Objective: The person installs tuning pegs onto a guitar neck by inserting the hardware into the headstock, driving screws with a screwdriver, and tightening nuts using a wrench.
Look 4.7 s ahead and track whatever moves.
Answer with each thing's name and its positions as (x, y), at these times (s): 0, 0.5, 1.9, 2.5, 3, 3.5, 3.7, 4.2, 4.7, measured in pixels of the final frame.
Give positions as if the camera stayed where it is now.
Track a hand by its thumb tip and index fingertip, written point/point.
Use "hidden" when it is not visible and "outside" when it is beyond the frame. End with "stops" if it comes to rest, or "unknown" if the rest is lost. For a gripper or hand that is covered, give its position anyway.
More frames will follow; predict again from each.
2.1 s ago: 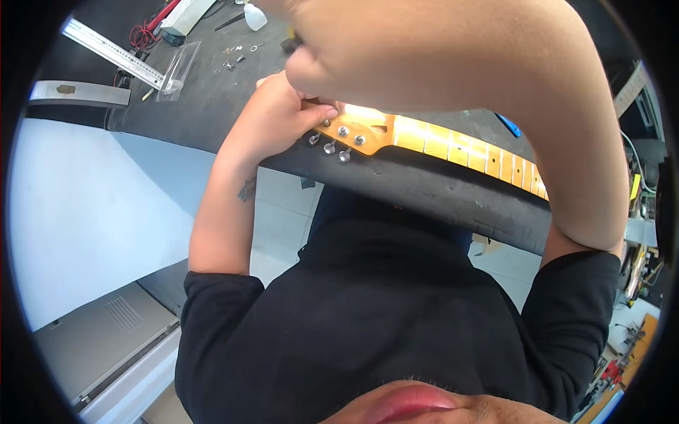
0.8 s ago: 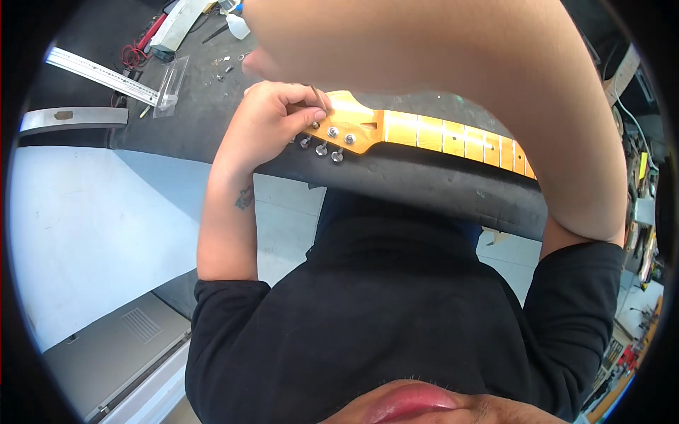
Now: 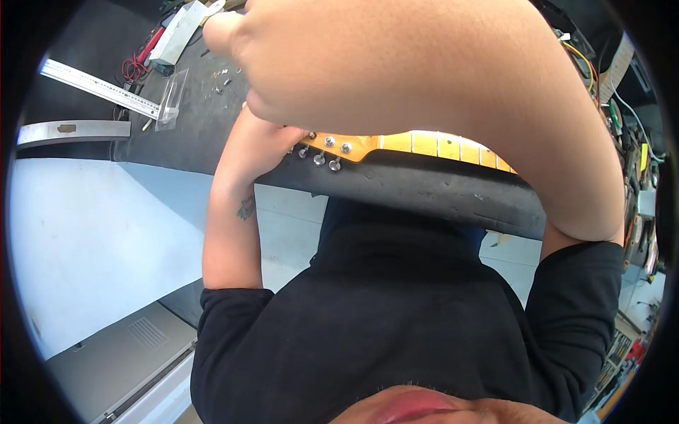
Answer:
black and yellow screwdriver: hidden hidden hidden (392, 31) (501, 43) (499, 45) (497, 44) (496, 45) (491, 47)
left hand: (315, 114)/(316, 104) (317, 122)/(319, 110) (317, 115)/(320, 108) (314, 124)/(318, 115) (216, 69)/(216, 65) (223, 76)/(221, 74) (236, 99)/(235, 93) (217, 78)/(216, 71) (234, 82)/(230, 76)
right hand: (300, 107)/(304, 86) (303, 105)/(314, 85) (309, 97)/(338, 80) outside/(442, 11) (546, 27)/(532, 47) (543, 27)/(532, 49) (540, 27)/(533, 51) (539, 24)/(535, 52) (534, 27)/(528, 52)

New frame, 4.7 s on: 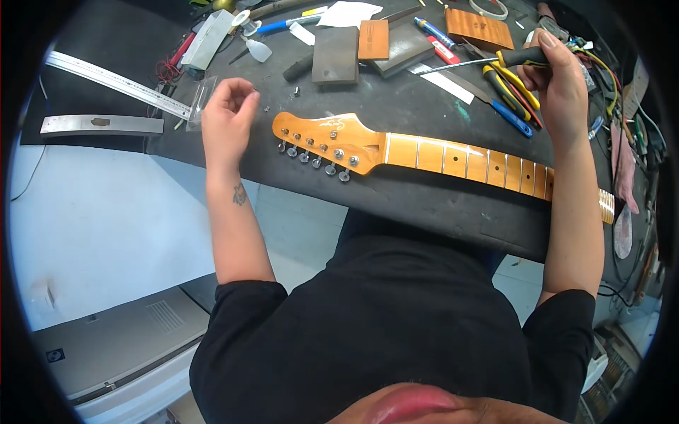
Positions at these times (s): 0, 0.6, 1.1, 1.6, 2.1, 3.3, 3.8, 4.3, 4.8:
black and yellow screwdriver: (501, 58) (495, 61) (498, 55) (504, 53) (495, 91) (538, 144) stops
small metal string tree with screw: hidden hidden hidden hidden hidden hidden (404, 134) (404, 137) (402, 148)
small metal spacer: (255, 92) (358, 123) (351, 145) stops
left hand: (256, 93)/(252, 88) (346, 141)/(358, 123) (243, 93)/(245, 81) (252, 113)/(254, 103) (255, 79)/(252, 78) (313, 91)/(327, 94) (388, 131)/(409, 128) (374, 136)/(384, 122) (384, 142)/(390, 130)
right hand: (545, 35)/(541, 63) (540, 37)/(538, 62) (542, 34)/(536, 57) (541, 31)/(533, 49) (518, 59)/(529, 68) (460, 95)/(468, 81) (414, 140)/(416, 129) (421, 142)/(429, 137) (415, 154)/(417, 147)

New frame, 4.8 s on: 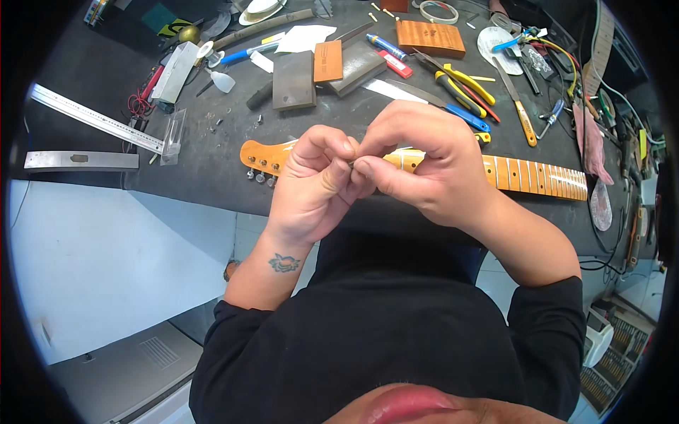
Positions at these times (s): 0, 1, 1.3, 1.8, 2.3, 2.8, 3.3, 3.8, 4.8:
black and yellow screwdriver: (483, 137) (483, 137) (446, 142) (447, 120) (440, 116) (303, 131) (281, 137) (276, 143) hidden
small metal string tree with screw: (353, 162) (287, 165) (265, 154) (307, 162) (310, 163) (313, 164) (310, 162) (309, 164) hidden
left hand: (336, 159)/(341, 147) (285, 171)/(276, 156) (261, 162)/(259, 156) (297, 167)/(299, 165) (302, 169)/(304, 165) (307, 169)/(305, 166) (307, 170)/(300, 163) (305, 169)/(299, 164) (307, 171)/(301, 159)
right hand: (365, 166)/(367, 159) (418, 124)/(405, 98) (475, 139)/(463, 126) (477, 128)/(470, 113) (472, 115)/(459, 101) (338, 106)/(318, 87) (316, 110)/(290, 94) (314, 120)/(284, 102) (311, 168)/(283, 160)

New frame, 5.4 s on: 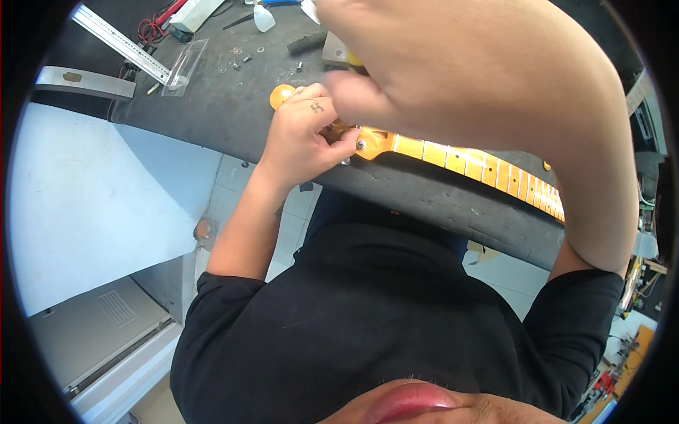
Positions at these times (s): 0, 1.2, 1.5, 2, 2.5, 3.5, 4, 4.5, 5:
black and yellow screwdriver: (355, 63) (368, 107) (364, 93) hidden hidden hidden (342, 50) (328, 59) (362, 70)
left hand: (352, 129)/(345, 123) (351, 131)/(346, 116) (351, 131)/(347, 116) (350, 132)/(348, 115) (346, 133)/(345, 118) (353, 136)/(351, 116) (351, 134)/(349, 115) (351, 134)/(354, 112) (351, 132)/(345, 119)
right hand: (400, 121)/(376, 102) (398, 116)/(382, 99) (393, 115)/(380, 98) (393, 115)/(382, 101) (393, 119)/(385, 106) (391, 119)/(389, 107) (384, 111)/(384, 101) (366, 105)/(369, 96) (394, 83)/(402, 76)

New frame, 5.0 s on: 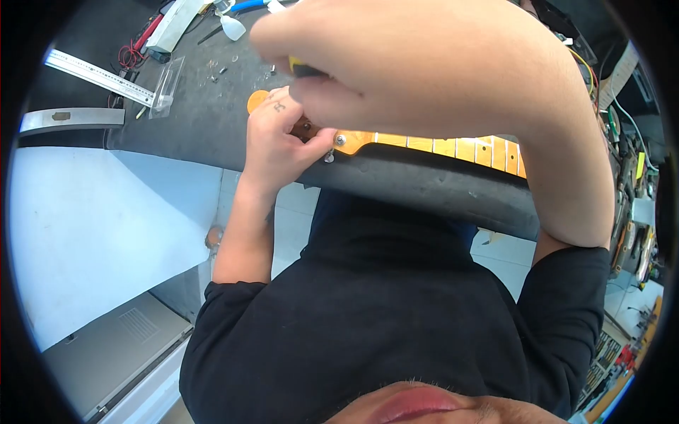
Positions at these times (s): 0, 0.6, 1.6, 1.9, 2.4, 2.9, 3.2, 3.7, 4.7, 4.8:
black and yellow screwdriver: (306, 69) hidden outside (455, 5) (403, 23) (375, 34) (356, 54) (319, 72) (278, 79) (270, 79)
left hand: (330, 128)/(321, 116) (338, 117)/(325, 122) (298, 109)/(300, 102) (311, 139)/(320, 124) (303, 120)/(308, 108) (311, 110)/(306, 109) (307, 117)/(317, 103) (311, 119)/(313, 107) (311, 120)/(312, 114) (311, 121)/(312, 114)
right hand: (342, 75)/(351, 65) outside outside outside outside (397, 10)/(393, 1) (372, 36)/(369, 17) (333, 55)/(329, 37) (298, 75)/(284, 50) (291, 75)/(278, 53)

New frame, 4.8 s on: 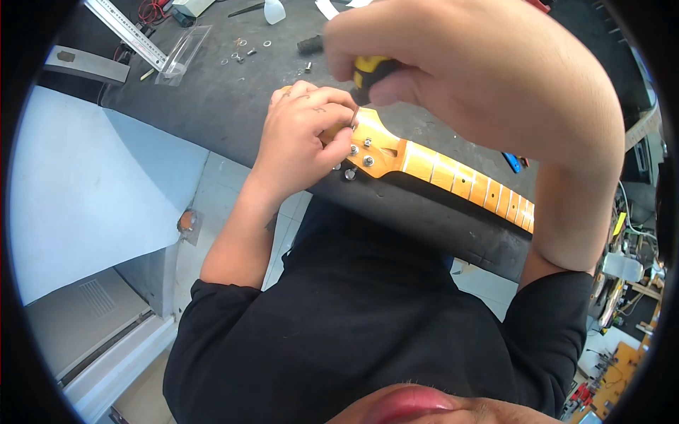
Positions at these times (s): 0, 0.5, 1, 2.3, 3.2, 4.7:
black and yellow screwdriver: (362, 93) (341, 62) (349, 55) (444, 98) (387, 102) (374, 113)
right hand: (387, 99)/(381, 69) (354, 91)/(365, 74) (354, 87)/(387, 77) (473, 81)/(473, 93) (393, 90)/(437, 75) (354, 68)/(381, 43)

